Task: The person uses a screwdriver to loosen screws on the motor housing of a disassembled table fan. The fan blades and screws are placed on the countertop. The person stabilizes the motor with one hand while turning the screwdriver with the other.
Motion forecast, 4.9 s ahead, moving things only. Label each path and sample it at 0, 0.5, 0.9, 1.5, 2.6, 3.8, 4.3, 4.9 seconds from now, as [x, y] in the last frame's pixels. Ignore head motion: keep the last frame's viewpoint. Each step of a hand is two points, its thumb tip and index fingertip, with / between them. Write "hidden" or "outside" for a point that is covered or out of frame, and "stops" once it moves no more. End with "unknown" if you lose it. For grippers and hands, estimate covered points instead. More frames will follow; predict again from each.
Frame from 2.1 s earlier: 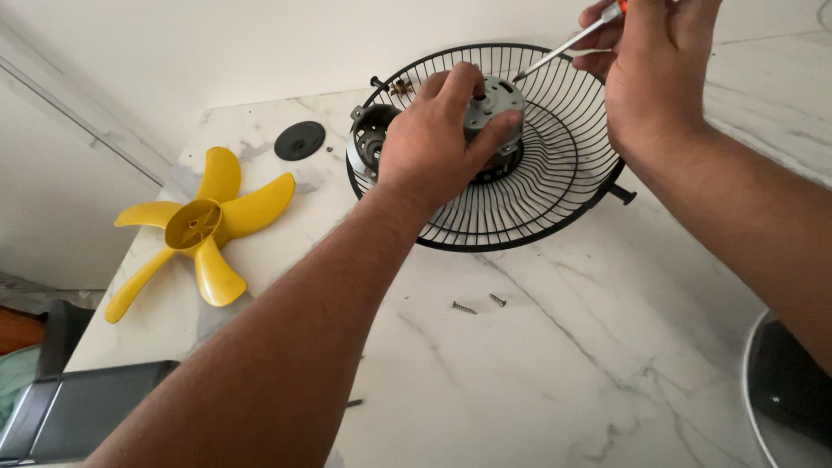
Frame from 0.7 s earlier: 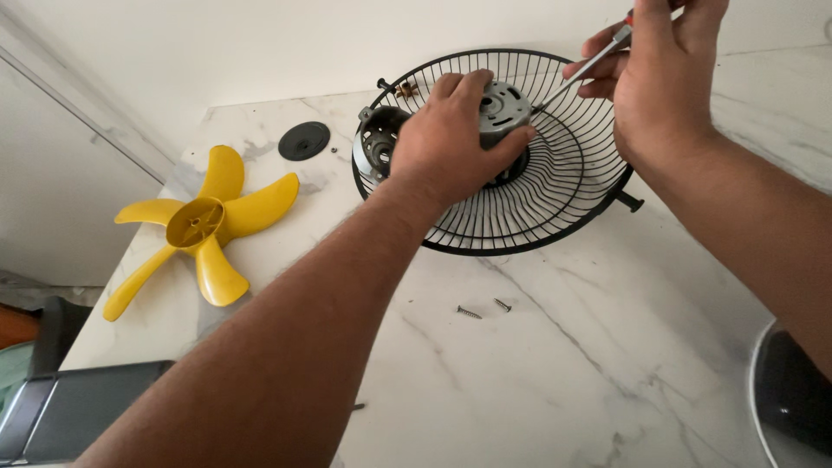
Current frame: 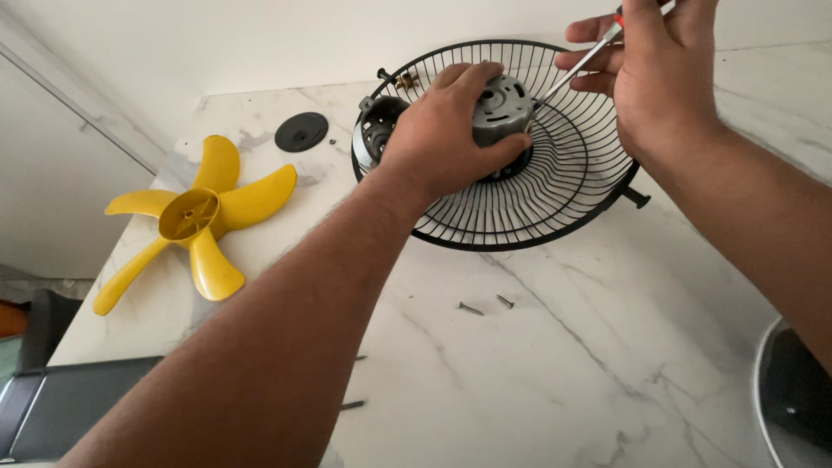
red and black screwdriver: [614, 31] [609, 23] [617, 30] [620, 24] [581, 27] [552, 34] [570, 42] [579, 42]
right hand: outside [610, 10]/outside [641, 11]/outside outside [572, 42]/[590, 0] [542, 57]/[566, 19] [570, 47]/[567, 11] [565, 55]/[561, 28]

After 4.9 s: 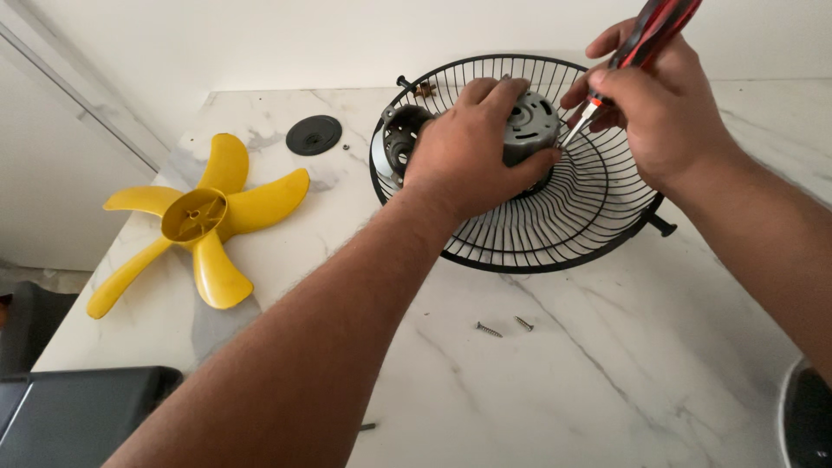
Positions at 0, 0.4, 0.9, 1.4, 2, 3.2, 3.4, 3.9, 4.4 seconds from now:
red and black screwdriver: [619, 65] [636, 63] [619, 66] [615, 66] [625, 65] [611, 59] [603, 58] [616, 60] [612, 58]
right hand: [605, 77]/[601, 50] [616, 62]/[625, 35] [622, 90]/[616, 35] [586, 87]/[608, 58] [608, 59]/[631, 42] [605, 79]/[615, 18] [594, 81]/[612, 21] [624, 64]/[602, 40] [613, 67]/[605, 47]

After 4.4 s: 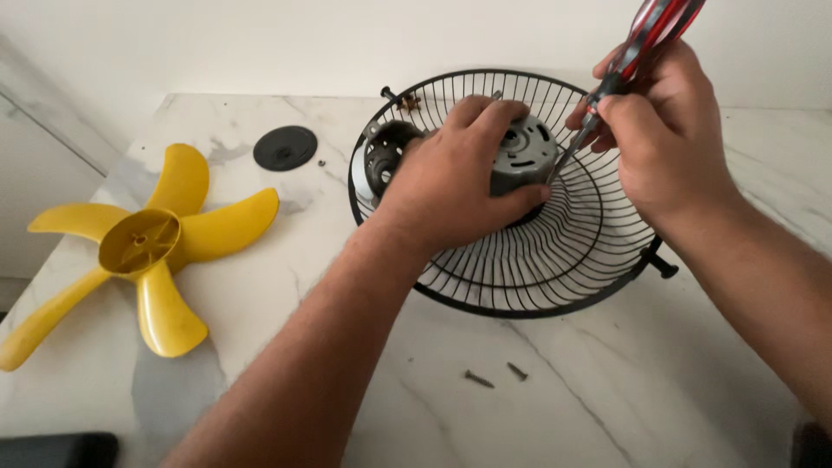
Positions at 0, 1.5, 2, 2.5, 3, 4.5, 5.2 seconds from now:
red and black screwdriver: [612, 85] [618, 81] [615, 82] [611, 83] [602, 79] [647, 79] [645, 75]
right hand: [614, 95]/[605, 72] [581, 88]/[595, 75] [587, 87]/[608, 55] [599, 106]/[596, 54] [615, 92]/[589, 61] [613, 75]/[631, 54] [638, 77]/[639, 38]

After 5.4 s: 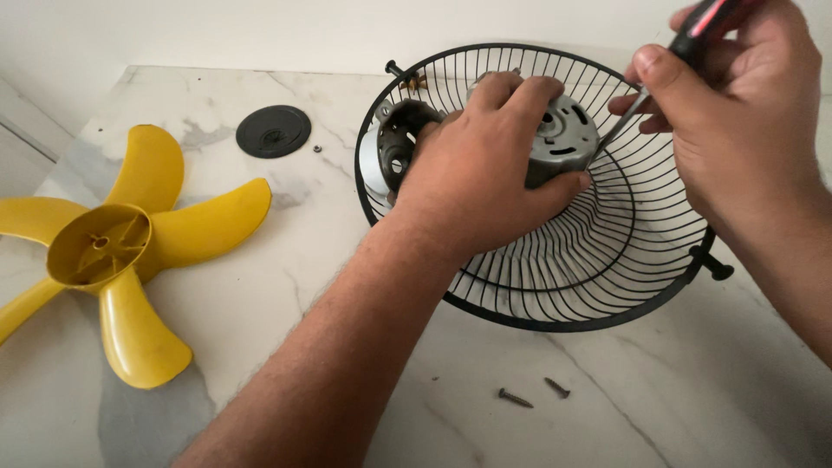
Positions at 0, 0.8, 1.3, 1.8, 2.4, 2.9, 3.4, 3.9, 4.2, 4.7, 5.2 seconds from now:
red and black screwdriver: [681, 52] [680, 56] [681, 65] [682, 64] [717, 41] [705, 51] [694, 50] [698, 44] [697, 49] [705, 44] [700, 40]
right hand: [656, 55]/[683, 30] [691, 62]/[675, 21] [650, 66]/[667, 47] [642, 63]/[667, 50] [727, 63]/[687, 25] [671, 53]/[697, 15] [710, 62]/[699, 17] [700, 55]/[703, 10] [695, 55]/[706, 9] [670, 37]/outside [683, 45]/[676, 33]

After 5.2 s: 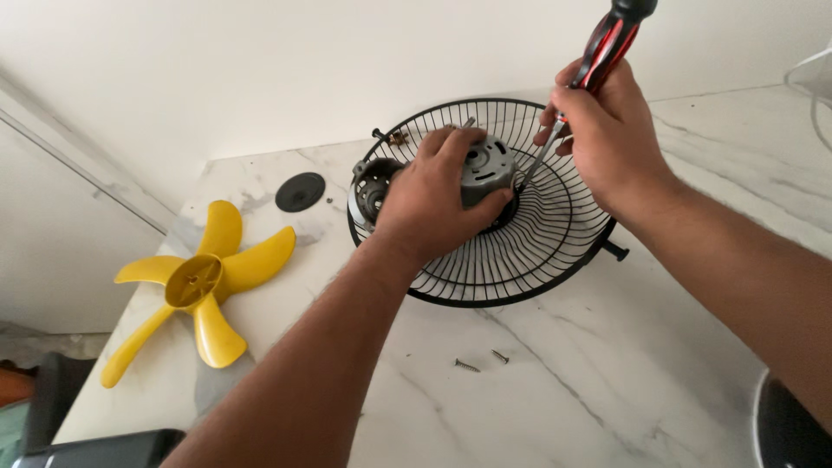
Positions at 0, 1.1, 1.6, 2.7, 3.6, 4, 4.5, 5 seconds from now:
red and black screwdriver: [581, 86] [559, 97] [557, 90] [560, 90] [568, 85] [568, 93] [569, 88] [573, 82]
right hand: [565, 93]/[567, 82] [526, 108]/[545, 90] [550, 97]/[545, 69] [529, 101]/[541, 88] [558, 103]/[547, 76] [536, 108]/[548, 83] [542, 102]/[549, 82] [561, 98]/[553, 69]

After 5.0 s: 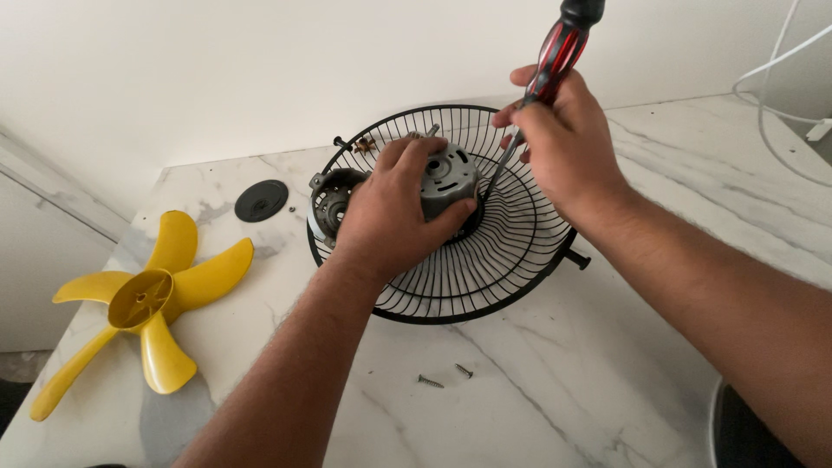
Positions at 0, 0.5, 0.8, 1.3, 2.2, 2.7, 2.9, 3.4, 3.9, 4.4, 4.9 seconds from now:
red and black screwdriver: [538, 94] [530, 91] [520, 93] [528, 94] [530, 95] [541, 101] [539, 96] [536, 99] [532, 92] [545, 104] [542, 100]
right hand: [526, 109]/[518, 80] [517, 104]/[517, 84] [499, 105]/[527, 92] [521, 105]/[526, 71] [504, 100]/[518, 83] [511, 103]/[525, 80] [524, 104]/[530, 65] [522, 112]/[527, 72] [526, 106]/[526, 77] [520, 115]/[536, 64] [529, 110]/[533, 69]

